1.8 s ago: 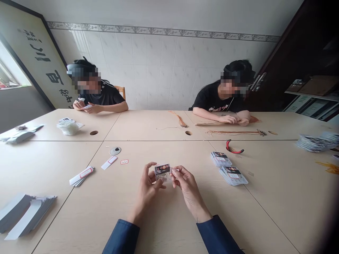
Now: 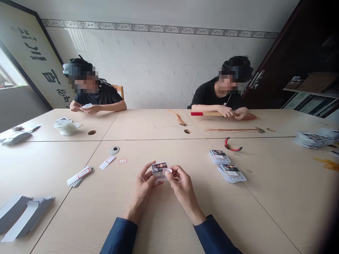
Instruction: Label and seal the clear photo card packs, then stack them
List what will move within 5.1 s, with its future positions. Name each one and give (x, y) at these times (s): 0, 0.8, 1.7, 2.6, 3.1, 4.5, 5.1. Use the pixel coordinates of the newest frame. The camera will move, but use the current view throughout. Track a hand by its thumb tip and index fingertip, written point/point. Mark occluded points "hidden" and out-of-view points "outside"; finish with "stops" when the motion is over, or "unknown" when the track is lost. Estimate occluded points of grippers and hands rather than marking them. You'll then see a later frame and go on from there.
small white label sticker: (168, 171) (174, 168) (161, 177) stops
right hand: (166, 170)/(167, 174) (170, 168)/(172, 169) (161, 176)/(162, 181) stops

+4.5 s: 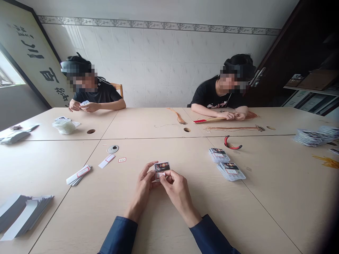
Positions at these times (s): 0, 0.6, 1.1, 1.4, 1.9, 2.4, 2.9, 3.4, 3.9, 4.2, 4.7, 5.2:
left hand: (157, 169)/(158, 162) (161, 174)/(159, 163) (162, 173)/(159, 163) (162, 173)/(159, 163) (163, 172)/(159, 163) (159, 175)/(159, 163) (164, 172)/(160, 163) stops

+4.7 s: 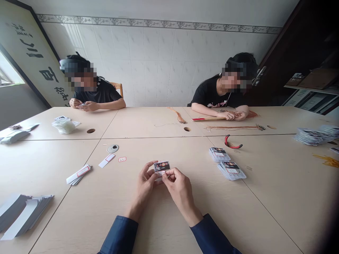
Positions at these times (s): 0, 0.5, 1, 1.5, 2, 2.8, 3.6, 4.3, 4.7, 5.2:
left hand: (163, 171)/(158, 162) (163, 171)/(158, 162) (163, 171)/(159, 163) (164, 171)/(159, 162) (163, 171)/(160, 162) (163, 172)/(158, 162) (156, 170)/(156, 161) (155, 168)/(155, 161) (158, 167)/(155, 162) (157, 170)/(154, 161)
right hand: (164, 173)/(165, 177) (164, 173)/(166, 177) (164, 173)/(166, 177) (165, 174)/(166, 176) (167, 173)/(170, 171) (166, 171)/(171, 168) (169, 169)/(170, 169) (166, 172)/(168, 168) (166, 171)/(167, 168) (164, 173)/(167, 166)

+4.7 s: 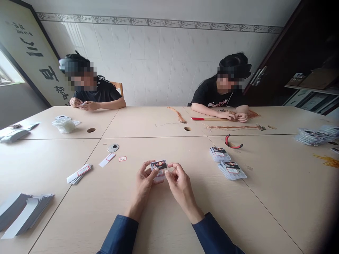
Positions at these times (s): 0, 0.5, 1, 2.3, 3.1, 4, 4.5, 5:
clear photo card pack: (159, 168) (160, 167) (160, 167) (184, 157) (233, 178) (228, 169) (227, 166) (225, 162)
small white label sticker: (160, 172) (159, 171) (160, 170) (185, 160) hidden hidden hidden hidden
left hand: (159, 166)/(155, 162) (157, 169)/(155, 160) (160, 172)/(155, 159) (152, 161)/(158, 158) (151, 162)/(158, 160) (152, 163)/(158, 161) stops
right hand: (167, 170)/(168, 168) (165, 172)/(167, 166) (165, 172)/(168, 164) (184, 165)/(191, 156) (232, 184)/(237, 176) (220, 167)/(229, 160) (221, 167)/(231, 162) (228, 168)/(231, 165)

